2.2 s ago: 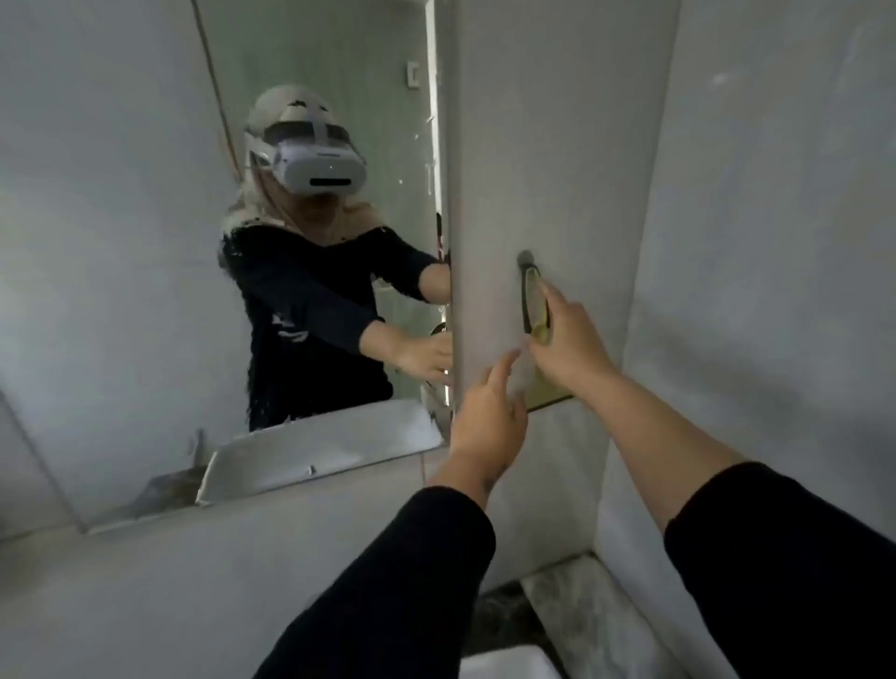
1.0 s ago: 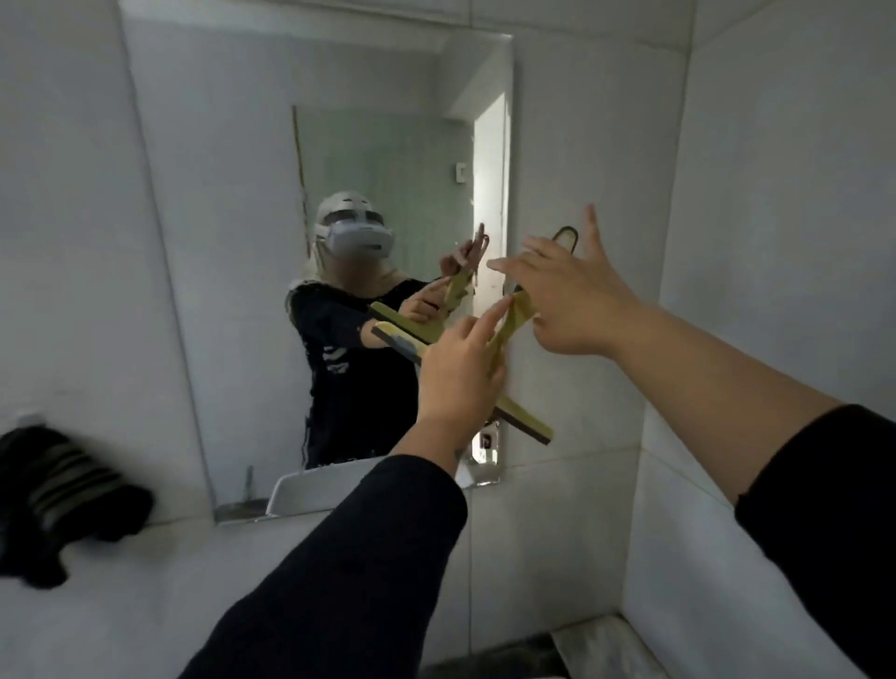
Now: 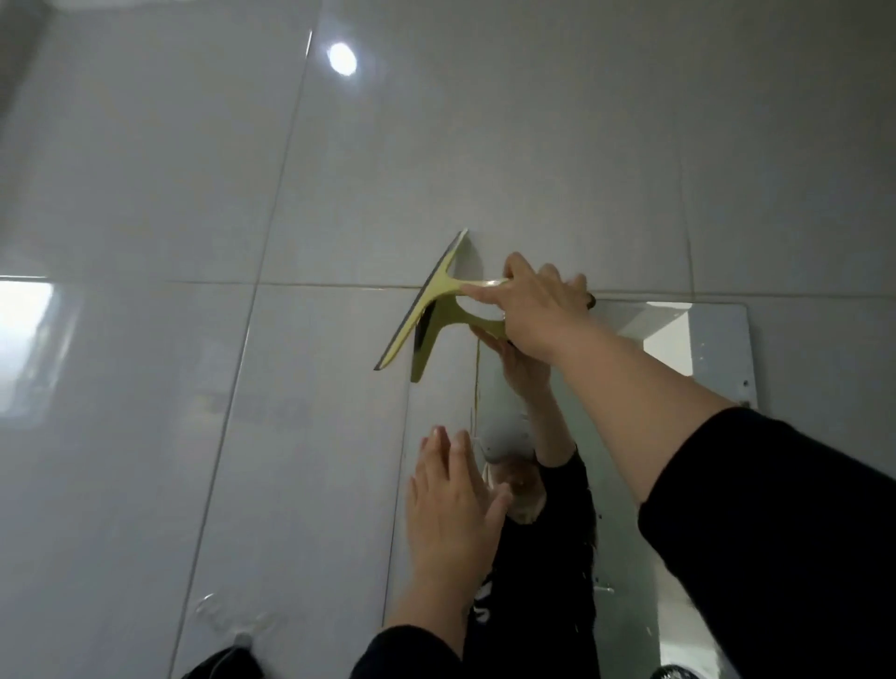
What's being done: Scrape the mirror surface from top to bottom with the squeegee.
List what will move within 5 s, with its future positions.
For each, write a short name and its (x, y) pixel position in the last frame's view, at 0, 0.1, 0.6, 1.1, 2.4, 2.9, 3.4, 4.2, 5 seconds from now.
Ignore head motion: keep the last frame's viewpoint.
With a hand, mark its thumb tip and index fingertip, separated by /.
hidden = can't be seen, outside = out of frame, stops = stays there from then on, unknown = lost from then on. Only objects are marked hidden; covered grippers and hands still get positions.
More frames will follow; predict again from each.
yellow-green squeegee: (469, 287) (461, 293) (480, 306) (583, 322) (707, 407) (540, 424) (516, 437) (701, 488) (558, 572)
left hand: (510, 476)/(455, 419) (526, 486)/(460, 419) (528, 502)/(461, 423) (524, 503)/(459, 425) (529, 507)/(460, 427) (496, 547)/(408, 469) (492, 546)/(392, 473) (495, 528)/(435, 448) (468, 460)/(457, 398)
right hand: (511, 301)/(460, 272) (500, 297)/(447, 273) (514, 314)/(472, 288) (616, 324)/(574, 305) (706, 441)/(699, 386) (529, 449)/(543, 403) (540, 464)/(506, 423) (736, 532)/(692, 475) (552, 622)/(562, 551)

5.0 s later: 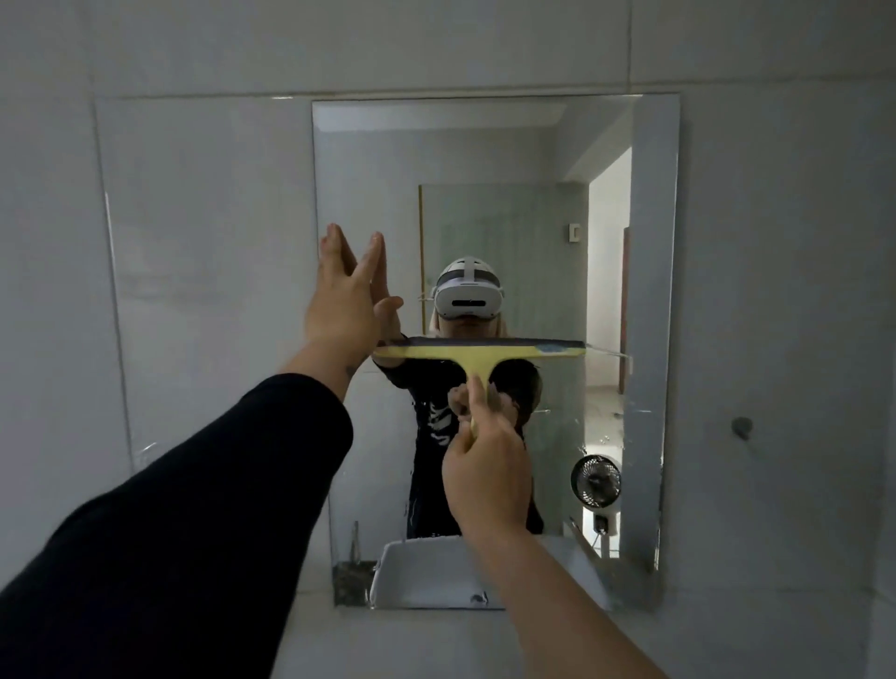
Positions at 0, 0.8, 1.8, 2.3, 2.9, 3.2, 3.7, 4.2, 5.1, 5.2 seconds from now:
yellow-green squeegee: (477, 378) (487, 390) (598, 474) (447, 521) (539, 557) (612, 559) (616, 600) (485, 643) (521, 659) (528, 657)
left hand: (391, 293)/(372, 228) (389, 293)/(370, 232) (423, 376)/(401, 308) (426, 376)/(398, 307) (447, 457)/(426, 394) (447, 480)/(431, 416) (430, 495)/(427, 422) (435, 493)/(430, 423) (452, 519)/(442, 462) (464, 550)/(455, 489)
right hand: (472, 417)/(481, 360) (527, 415)/(474, 369) (578, 504)/(588, 450) (441, 539)/(443, 478) (572, 569)/(519, 509) (634, 573)/(588, 511) (606, 618)/(592, 554) (468, 653)/(476, 587) (551, 671)/(507, 599) (561, 668)/(511, 600)

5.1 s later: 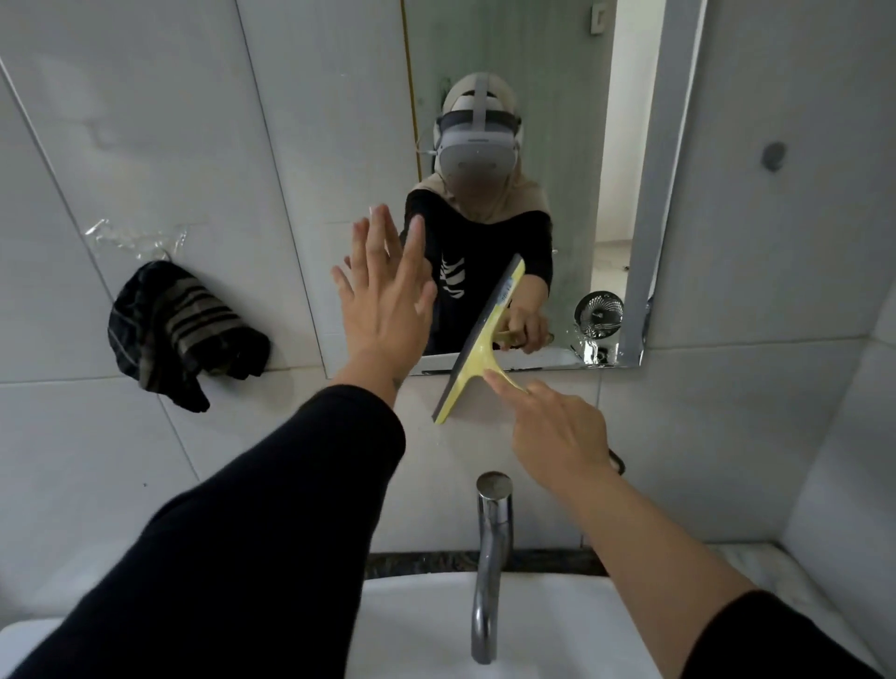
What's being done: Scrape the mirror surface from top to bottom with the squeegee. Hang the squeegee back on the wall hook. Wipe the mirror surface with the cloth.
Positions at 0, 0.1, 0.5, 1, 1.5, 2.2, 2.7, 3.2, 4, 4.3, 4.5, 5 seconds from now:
yellow-green squeegee: (494, 371) (501, 369) (584, 375) (611, 427) (726, 472) (799, 336) (770, 259) (778, 245) (786, 238) (786, 238) (786, 238) hidden
left hand: (432, 281)/(415, 216) (446, 313)/(432, 248) (466, 347)/(447, 276) (467, 348)/(447, 278) (610, 422)/(621, 344) (664, 396)/(759, 326) (688, 391)/(736, 297) (744, 364)/(754, 277) (411, 320)/(426, 302) (208, 305)/(210, 280) (152, 294)/(130, 265) (158, 307)/(139, 273)
right hand: (531, 405)/(489, 350) (540, 402)/(494, 351) (612, 403)/(575, 357) (616, 458)/(597, 411) (731, 499)/(711, 469) (782, 309)/(782, 196) (764, 187)/(813, 151) (750, 200)/(777, 168) (460, 254)/(455, 240) (281, 288)/(276, 271) (204, 289)/(191, 262) (189, 306)/(168, 270)

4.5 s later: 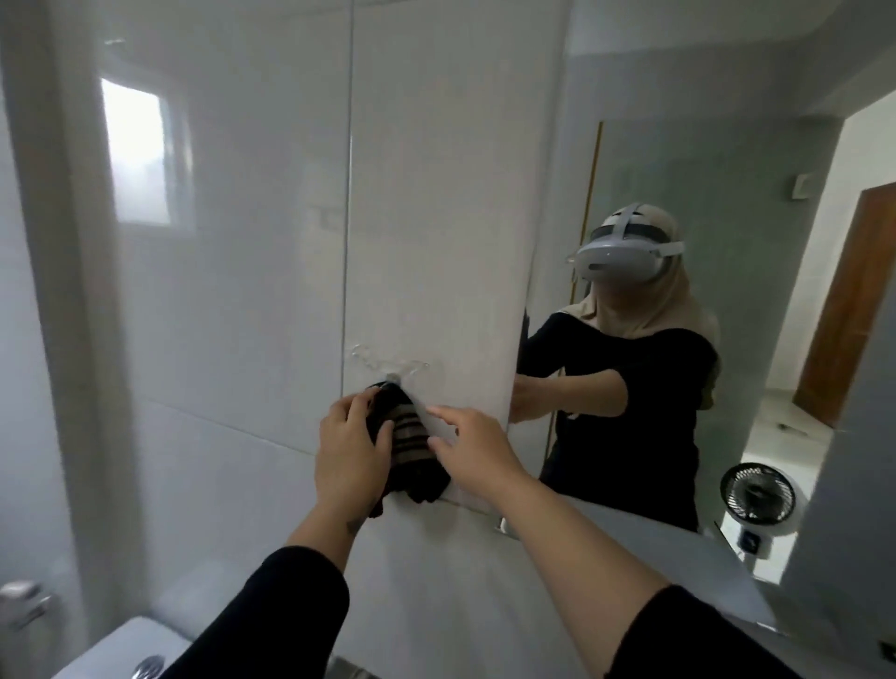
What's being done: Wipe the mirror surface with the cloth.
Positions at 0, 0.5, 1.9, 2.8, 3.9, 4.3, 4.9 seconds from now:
dark striped cloth: (402, 445) (386, 451) (636, 46) outside (845, 146) (618, 154) (631, 234)
left hand: (386, 422)/(376, 390) (378, 424)/(376, 394) (614, 238)/(554, 131) (617, 246)/(556, 131) (623, 247)/(559, 130) (596, 262)/(519, 184) (589, 343)/(525, 253)
right hand: (432, 434)/(424, 402) (400, 428)/(393, 391) (566, 44)/outside outside (780, 115)/(846, 31) (555, 147)/(564, 73) (578, 251)/(582, 180)

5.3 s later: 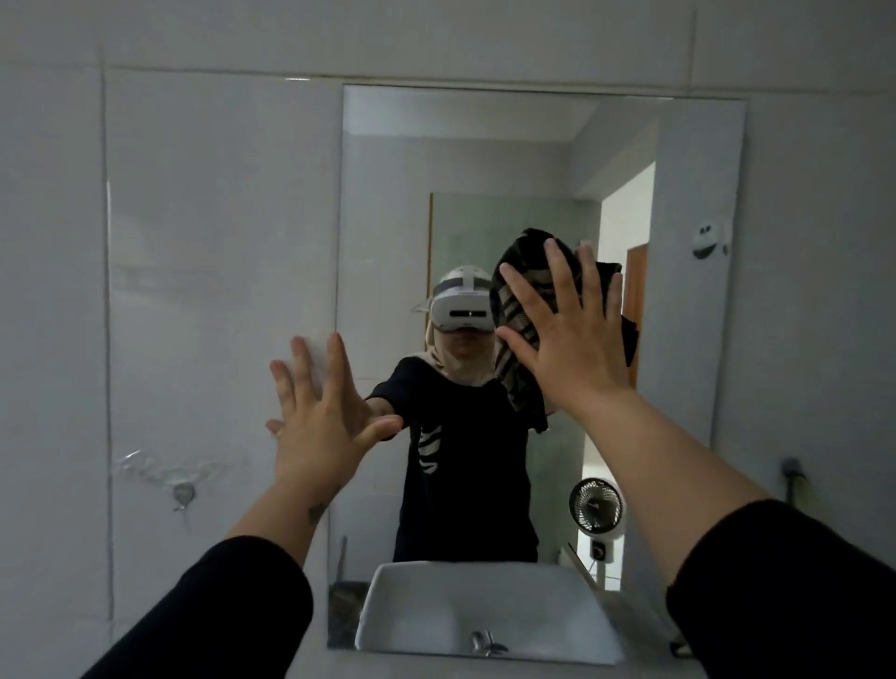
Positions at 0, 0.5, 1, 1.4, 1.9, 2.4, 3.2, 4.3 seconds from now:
dark striped cloth: (557, 322) (686, 338) (596, 409) (421, 384) (400, 458) (553, 460) (619, 555) (415, 625)
left hand: (402, 417)/(330, 330) (401, 424)/(335, 335) (402, 422)/(335, 335) (378, 452)/(319, 369) (355, 513)/(314, 429) (344, 515)/(329, 429) (351, 516)/(328, 433) outside/(316, 611)
right hand: (503, 327)/(511, 262) (650, 317)/(685, 273) (552, 392)/(579, 343) (377, 401)/(375, 338) (358, 477)/(345, 415) (503, 466)/(507, 406) (577, 536)/(607, 487) (402, 656)/(349, 613)

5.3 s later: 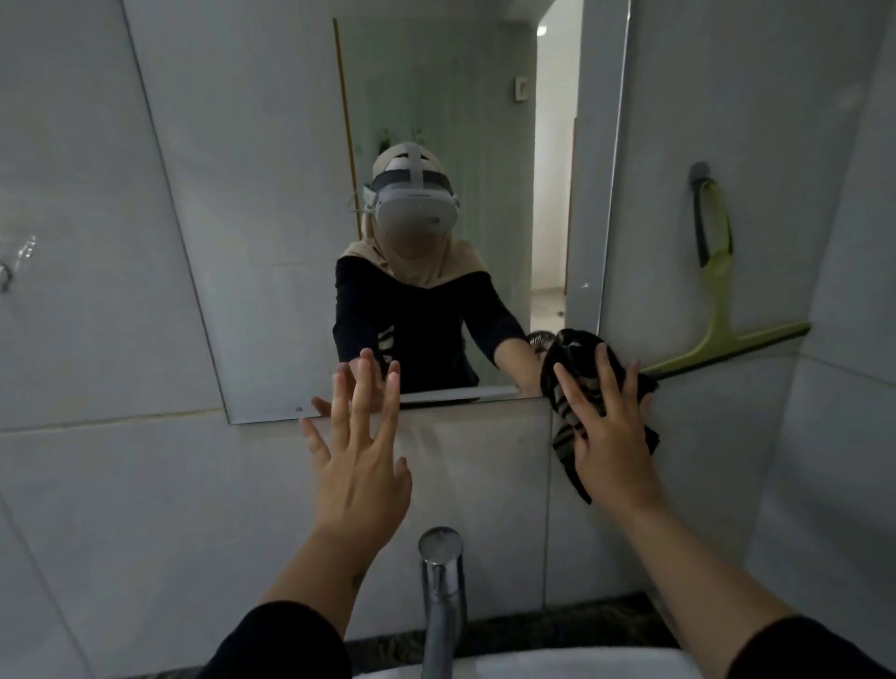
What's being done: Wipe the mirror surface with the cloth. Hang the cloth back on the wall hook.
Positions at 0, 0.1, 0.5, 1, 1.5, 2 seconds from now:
dark striped cloth: (595, 406) (601, 423) (553, 435) (293, 327) outside outside
left hand: (403, 460)/(389, 370) (428, 458)/(420, 370) (483, 368)/(470, 344) (230, 239)/(254, 234) outside outside
right hand: (594, 432)/(563, 360) (591, 442)/(577, 371) (530, 402)/(516, 320) (285, 234)/(280, 225) outside (16, 268)/(12, 282)

